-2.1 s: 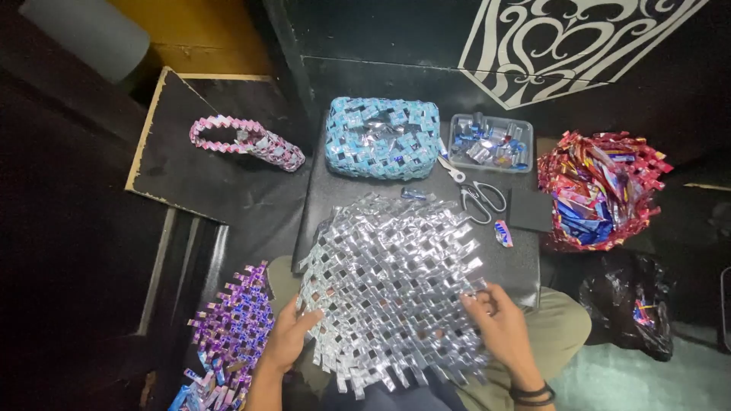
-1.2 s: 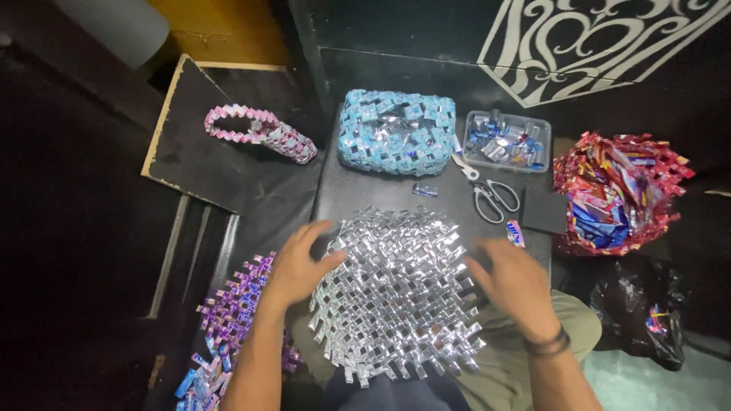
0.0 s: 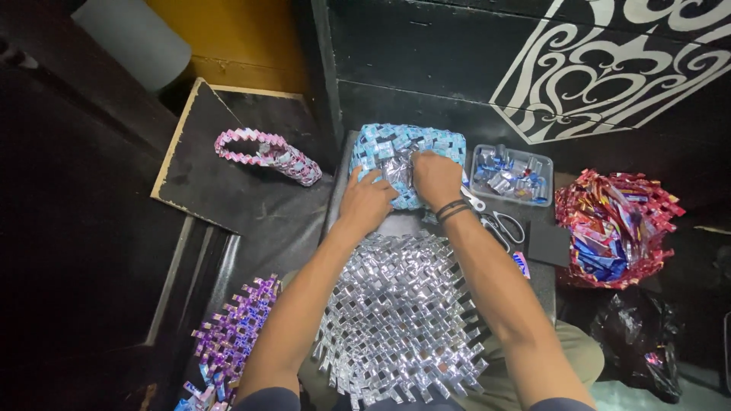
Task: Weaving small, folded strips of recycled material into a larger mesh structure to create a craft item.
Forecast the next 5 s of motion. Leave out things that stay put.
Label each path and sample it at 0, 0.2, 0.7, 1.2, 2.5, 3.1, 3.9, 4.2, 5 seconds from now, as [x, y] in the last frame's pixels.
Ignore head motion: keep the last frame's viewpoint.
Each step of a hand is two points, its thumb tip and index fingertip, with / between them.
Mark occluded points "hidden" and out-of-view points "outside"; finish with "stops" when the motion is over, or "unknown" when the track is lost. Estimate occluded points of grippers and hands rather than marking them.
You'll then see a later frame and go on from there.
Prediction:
folded silver strip: hidden [412, 165] [414, 175] [428, 196] [438, 265] [463, 260] [452, 264] stops
left hand: [389, 207]/[392, 197] [388, 208]/[391, 197] [411, 181]/[406, 165] [422, 201]/[421, 194] [370, 254]/[365, 245] [429, 303]/[420, 274] [425, 304]/[415, 275] [419, 305]/[412, 280] [376, 246]/[376, 245]
right hand: [422, 165]/[421, 165] [416, 169]/[416, 164] [425, 184]/[423, 177] [437, 201]/[436, 196] [435, 263]/[434, 259] [469, 257]/[466, 257] [455, 261]/[455, 260] stops

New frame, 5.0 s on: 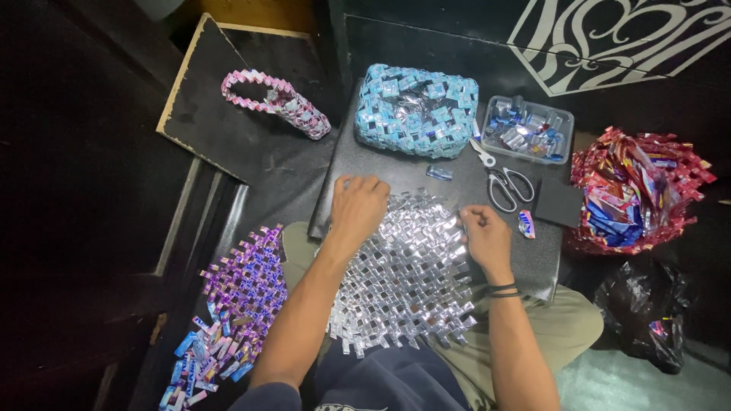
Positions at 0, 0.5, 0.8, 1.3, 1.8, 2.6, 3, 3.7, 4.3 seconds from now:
folded silver strip: [461, 215] [414, 214] hidden hidden hidden [404, 218] [419, 209] stops
left hand: [383, 194]/[383, 194] [388, 200]/[390, 197] [387, 200]/[386, 199] [389, 201]/[392, 195] [382, 201]/[386, 191] [384, 202]/[389, 191] [406, 199]/[408, 196] [394, 172]/[399, 169] [388, 194]/[394, 191]
right hand: [465, 215]/[464, 213] [416, 221]/[415, 212] [400, 231]/[392, 219] [399, 232]/[392, 221] [407, 228]/[396, 212] [409, 217]/[406, 212] [432, 206]/[424, 204] [429, 206]/[423, 205] [424, 209]/[419, 207]

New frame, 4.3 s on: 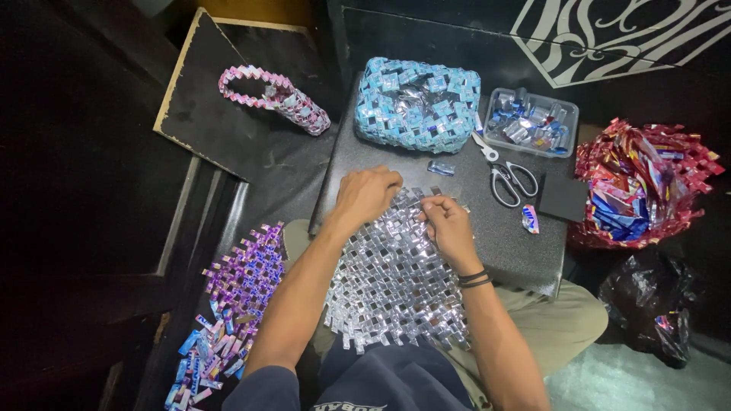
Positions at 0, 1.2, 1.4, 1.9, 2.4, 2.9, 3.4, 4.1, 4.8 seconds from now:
folded silver strip: [421, 202] [402, 194] [403, 193] [406, 195] [408, 193] [408, 192] [434, 195] [419, 195] [414, 194]
left hand: [393, 189]/[399, 187] [384, 199]/[383, 196] [384, 202]/[386, 196] [386, 206]/[386, 194] [395, 198]/[398, 191] [392, 197]/[396, 191] [388, 194]/[394, 188] [404, 186]/[405, 185] [406, 187]/[404, 190]
right hand: [429, 205]/[424, 203] [412, 196]/[411, 194] [417, 195]/[414, 195] [418, 195]/[415, 195] [418, 196]/[417, 191] [420, 195]/[417, 193] [447, 193]/[433, 187] [422, 201]/[422, 197] [413, 201]/[415, 200]

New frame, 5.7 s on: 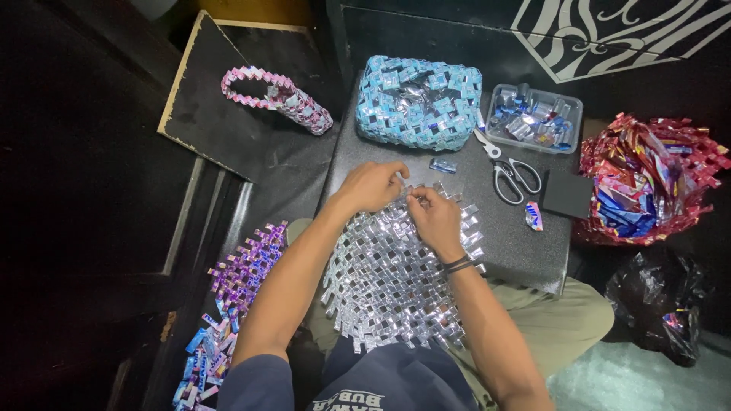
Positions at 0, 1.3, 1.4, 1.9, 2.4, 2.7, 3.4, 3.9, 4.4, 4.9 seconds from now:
left hand: [396, 186]/[401, 183] [394, 197]/[398, 190] [394, 194]/[398, 191] [393, 189]/[395, 190] [388, 179]/[390, 166] [405, 217]/[405, 208] [416, 218]/[404, 198] [417, 219]/[405, 199] [414, 217]/[403, 200] [403, 202]/[403, 194]
right hand: [411, 199]/[413, 196] [413, 202]/[415, 198] [411, 201]/[413, 197] [413, 204]/[412, 202] [437, 196]/[424, 198] [425, 199]/[423, 180] [418, 192]/[418, 184] [417, 195]/[418, 190] [417, 196]/[419, 195] [416, 205]/[421, 202]

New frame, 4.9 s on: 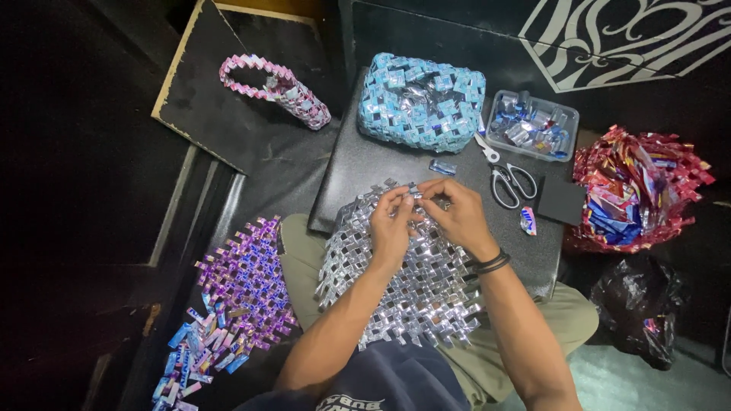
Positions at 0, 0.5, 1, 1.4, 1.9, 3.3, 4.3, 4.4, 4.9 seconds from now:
left hand: [408, 199]/[407, 191] [411, 201]/[410, 193] [417, 209]/[414, 194] [413, 208]/[401, 186] [402, 201]/[390, 182] [410, 204]/[401, 195] [415, 216]/[406, 196] [416, 216]/[406, 196] [422, 215]/[404, 191]
right hand: [421, 203]/[426, 200] [432, 195]/[432, 187] [423, 205]/[425, 198] [423, 204]/[420, 201] [419, 210]/[417, 206] [424, 207]/[424, 209] [413, 185]/[414, 184] [412, 183]/[411, 181] [424, 181]/[420, 178]

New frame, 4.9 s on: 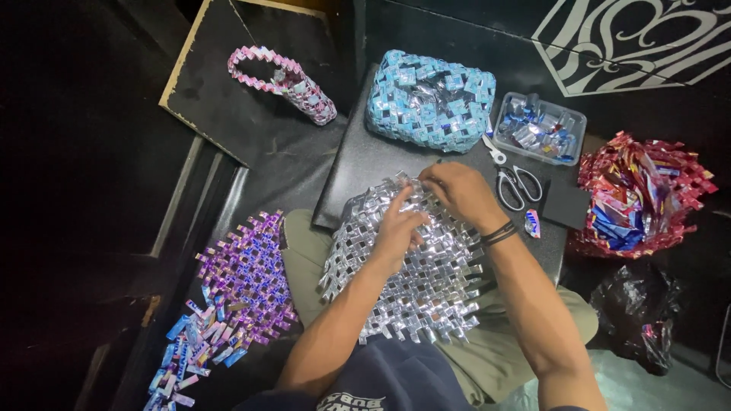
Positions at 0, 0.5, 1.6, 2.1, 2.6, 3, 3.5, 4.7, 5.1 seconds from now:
left hand: [425, 215]/[407, 190] [425, 215]/[410, 192] [429, 217]/[409, 192] [428, 218]/[409, 193] [417, 217]/[408, 196] [409, 195]/[415, 190] stops
right hand: [428, 181]/[424, 178] [429, 185]/[424, 182] [429, 194]/[431, 193] [430, 193]/[430, 192] [430, 188]/[418, 170] [432, 188]/[424, 178] [423, 199]/[426, 188] [421, 198]/[423, 197] [422, 201]/[424, 201]

